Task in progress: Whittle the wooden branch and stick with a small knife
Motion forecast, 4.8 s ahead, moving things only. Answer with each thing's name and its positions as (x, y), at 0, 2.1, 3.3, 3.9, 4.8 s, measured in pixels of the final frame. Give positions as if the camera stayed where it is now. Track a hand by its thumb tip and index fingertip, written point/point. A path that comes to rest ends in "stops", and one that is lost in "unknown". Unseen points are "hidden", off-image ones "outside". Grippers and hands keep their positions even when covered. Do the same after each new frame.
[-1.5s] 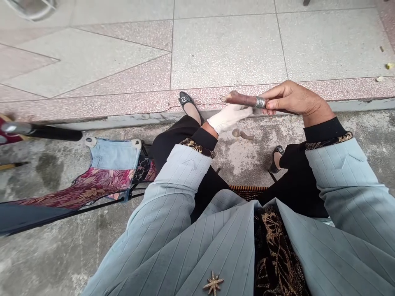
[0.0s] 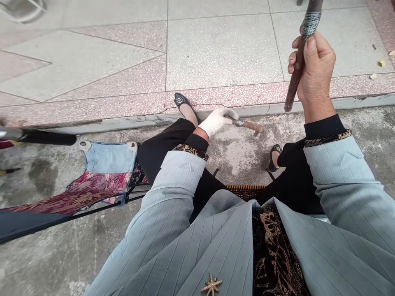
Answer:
brown wire-wrapped stick-like tool: (307, 35) (254, 128) hidden (271, 115) hidden
curved wooden branch: (242, 123) (250, 136) (235, 130) (240, 135) (237, 130)
left hand: (233, 124)/(235, 120) (246, 122)/(243, 126) (238, 119)/(240, 122) (248, 126)/(247, 130) (242, 122)/(242, 125)
right hand: (308, 39)/(288, 27) (251, 116)/(255, 117) unknown

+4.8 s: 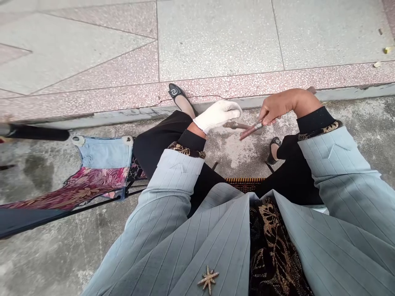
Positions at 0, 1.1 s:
curved wooden branch: (235, 123) (242, 116)
left hand: (239, 114)/(240, 117) (248, 131)/(251, 110)

